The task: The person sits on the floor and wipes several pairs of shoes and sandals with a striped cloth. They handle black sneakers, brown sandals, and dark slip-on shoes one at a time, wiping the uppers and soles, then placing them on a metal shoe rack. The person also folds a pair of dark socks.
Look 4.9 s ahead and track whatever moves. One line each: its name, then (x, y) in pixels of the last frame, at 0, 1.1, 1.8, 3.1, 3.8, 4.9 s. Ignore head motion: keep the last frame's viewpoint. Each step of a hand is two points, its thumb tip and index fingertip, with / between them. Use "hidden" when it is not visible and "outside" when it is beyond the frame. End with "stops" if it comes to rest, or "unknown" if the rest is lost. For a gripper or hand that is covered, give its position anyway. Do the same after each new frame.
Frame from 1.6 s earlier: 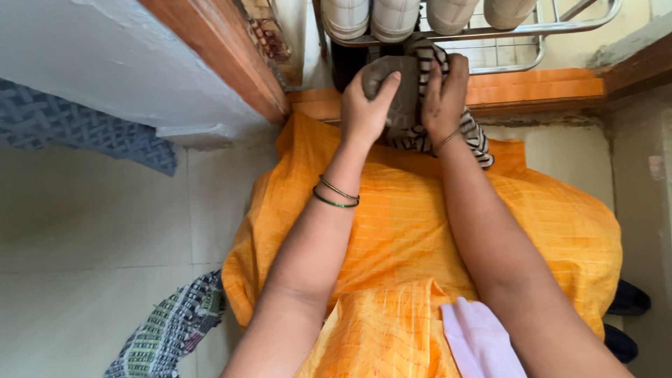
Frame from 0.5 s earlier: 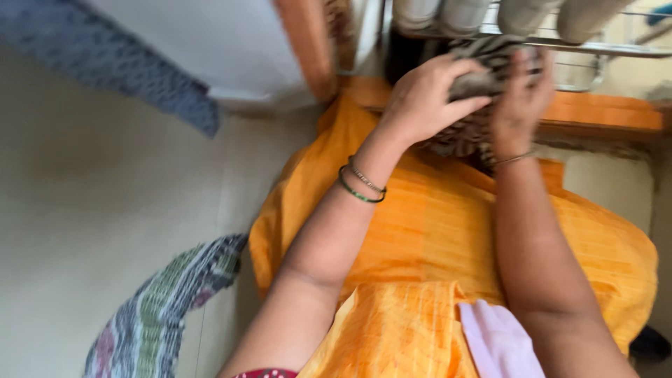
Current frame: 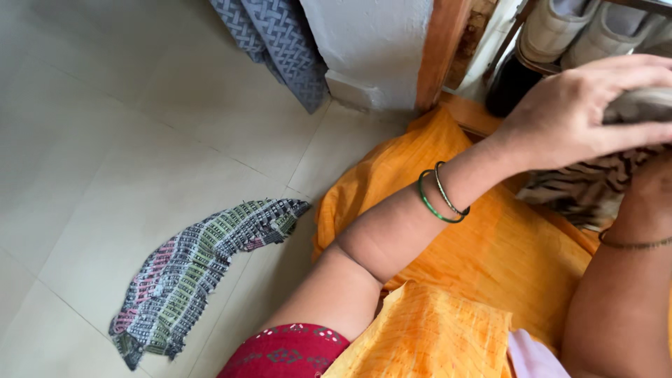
brown sandal: (643, 107) (545, 139) (556, 132) (532, 133) stops
black and white striped cloth: (583, 187) (536, 175) (577, 171) (577, 196) (561, 177) (564, 189)
left hand: (660, 132)/(664, 81) (546, 148)/(542, 123) (544, 140)/(534, 123) (514, 116)/(499, 115) (495, 108)/(493, 115) (493, 112)/(491, 114)
right hand: (656, 103)/(661, 94) (578, 151)/(579, 129) (564, 157)/(567, 129) (550, 155)/(560, 135) (495, 164)/(505, 129) (495, 154)/(498, 146)

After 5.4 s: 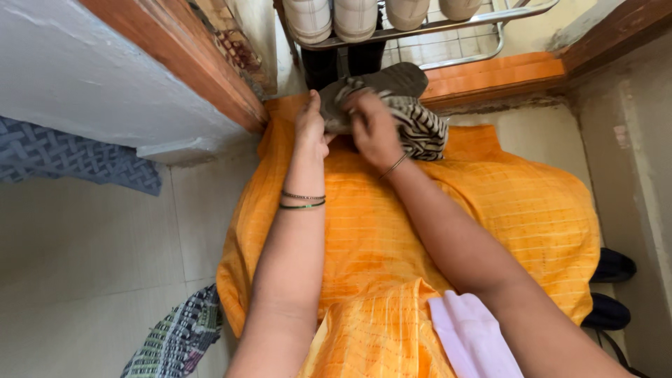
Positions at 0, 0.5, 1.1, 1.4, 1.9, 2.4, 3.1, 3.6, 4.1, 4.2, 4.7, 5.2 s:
black and white striped cloth: (415, 124) (403, 128) (399, 132) (417, 124) (418, 119) (426, 127) (394, 135) (394, 132) (394, 134) (395, 133) (394, 136) (397, 141)
left hand: (314, 89)/(323, 96) (339, 97)/(324, 92) (351, 100)/(330, 83) (343, 93)/(329, 88) (343, 97)/(328, 93) (345, 99)/(329, 91) (346, 101)/(337, 86) (349, 102)/(340, 87) (350, 104)/(342, 89) stops
right hand: (361, 114)/(355, 106) (427, 83)/(429, 76) (424, 74)/(426, 69) (380, 95)/(375, 76) (359, 87)/(359, 66) (362, 81)/(371, 57) (384, 95)/(385, 55) (401, 85)/(389, 59) (405, 87)/(389, 60) (406, 84)/(393, 58) (407, 91)/(393, 62) (386, 95)/(370, 68)

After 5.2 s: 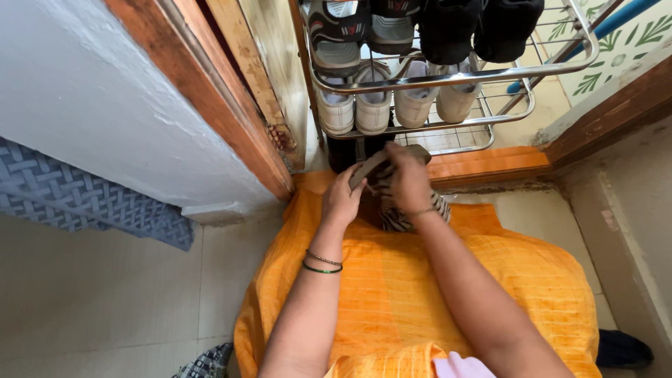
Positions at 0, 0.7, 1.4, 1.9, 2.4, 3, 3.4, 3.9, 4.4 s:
black and white striped cloth: (404, 210) (420, 205) (423, 205) (423, 201) (426, 207) (408, 202) (414, 200) stops
left hand: (363, 180)/(359, 163) (364, 175)/(359, 160) (368, 178)/(361, 158) (346, 170)/(346, 170) (346, 179)/(345, 176) (339, 167)/(343, 166) (340, 169)/(340, 169) (351, 181)/(342, 172) (350, 180)/(335, 166)
right hand: (394, 172)/(381, 150) (394, 174)/(379, 146) (380, 175)/(365, 149) (386, 191)/(369, 182) (380, 189)/(371, 179) (354, 206)/(347, 191) (366, 202)/(359, 178) (360, 216)/(359, 178) (370, 189)/(376, 166)

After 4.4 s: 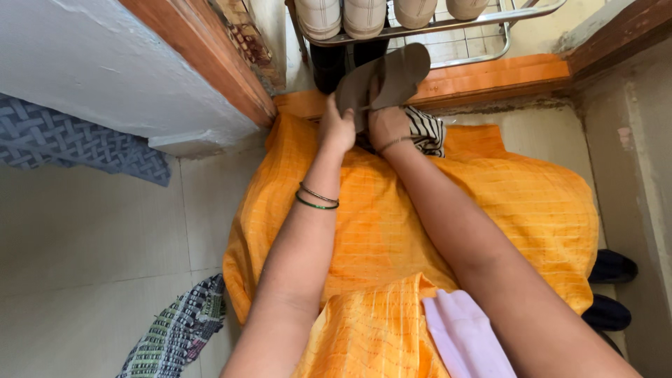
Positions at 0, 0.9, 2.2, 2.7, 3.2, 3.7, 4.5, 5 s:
brown sandal: (382, 82) (366, 81) (365, 81) (362, 89) stops
black and white striped cloth: (424, 130) (410, 126) (422, 118) (420, 118) (422, 125) (423, 125) (406, 132) (409, 122)
left hand: (347, 108)/(330, 91) (371, 107)/(363, 70) (370, 110)/(362, 68) (372, 113)/(364, 80) (368, 110)/(365, 87) (371, 109)/(366, 89) (380, 104)/(371, 91) (380, 103)/(368, 89)
right hand: (371, 118)/(378, 90) (390, 100)/(397, 80) (394, 109)/(409, 77) (393, 91)/(401, 67) (377, 98)/(375, 87) (372, 103)/(371, 90) (409, 87)/(402, 79) (432, 78)/(435, 71)

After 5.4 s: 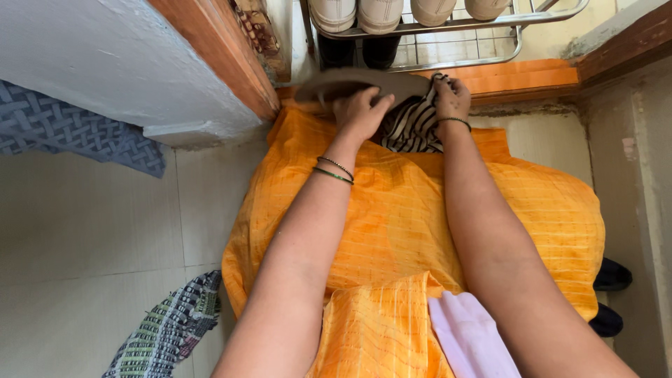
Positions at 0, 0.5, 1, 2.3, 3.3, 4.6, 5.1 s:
brown sandal: (363, 85) (386, 78) (382, 78) (503, 105) outside outside hidden
black and white striped cloth: (414, 122) (412, 118) (398, 132) (431, 114) stops
left hand: (390, 96)/(376, 89) (374, 78)/(382, 85) (363, 79)/(374, 85) outside/(474, 38) outside outside (576, 51)/outside
right hand: (441, 78)/(439, 82) (461, 65)/(440, 58) (414, 87)/(410, 86) (543, 186)/outside outside outside (595, 117)/(639, 89)

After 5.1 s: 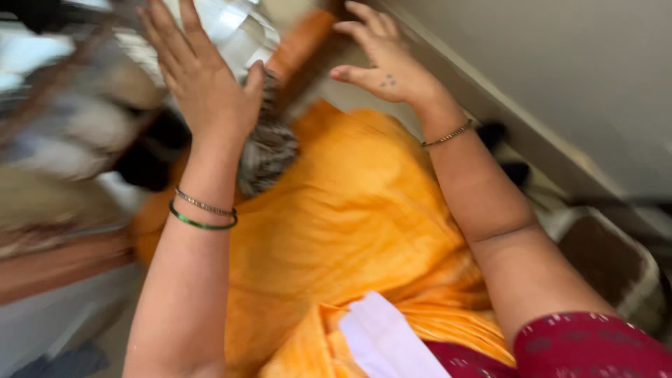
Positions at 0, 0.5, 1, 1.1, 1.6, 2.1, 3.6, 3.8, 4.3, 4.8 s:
black and white striped cloth: (267, 145) (267, 145) (267, 145) (267, 145) (267, 145) (267, 145) (267, 145) (258, 159) (267, 137) (268, 179)
black slip-on shoe: (489, 136) (489, 136) (489, 136) (446, 129) (466, 160) (452, 150) (332, 101) (315, 109) (308, 107) (308, 107)
black slip-on shoe: (514, 173) (514, 173) (514, 173) (516, 157) (518, 180) (504, 173) (357, 49) (272, 75) (276, 54) hidden
dark navy socks: hidden hidden (457, 124) (452, 128) (467, 157) (458, 154) (329, 103) (302, 119) (301, 106) (206, 156)
left hand: (261, 68)/(184, 3) (473, 179)/(496, 135) (468, 174)/(477, 141) (467, 175)/(473, 141) (462, 177)/(466, 142) (461, 173)/(464, 141) (318, 139)/(306, 120) (303, 171)/(284, 152) (276, 155)/(246, 145) (240, 160)/(223, 151)
right hand: (341, 75)/(348, 26) (468, 168)/(490, 144) (424, 158)/(429, 145) (430, 157)/(442, 148) (451, 176)/(465, 164) (444, 165)/(451, 158) (357, 84)/(340, 75) (309, 91)/(293, 91) (326, 88)/(310, 68) (229, 91)/(228, 89)

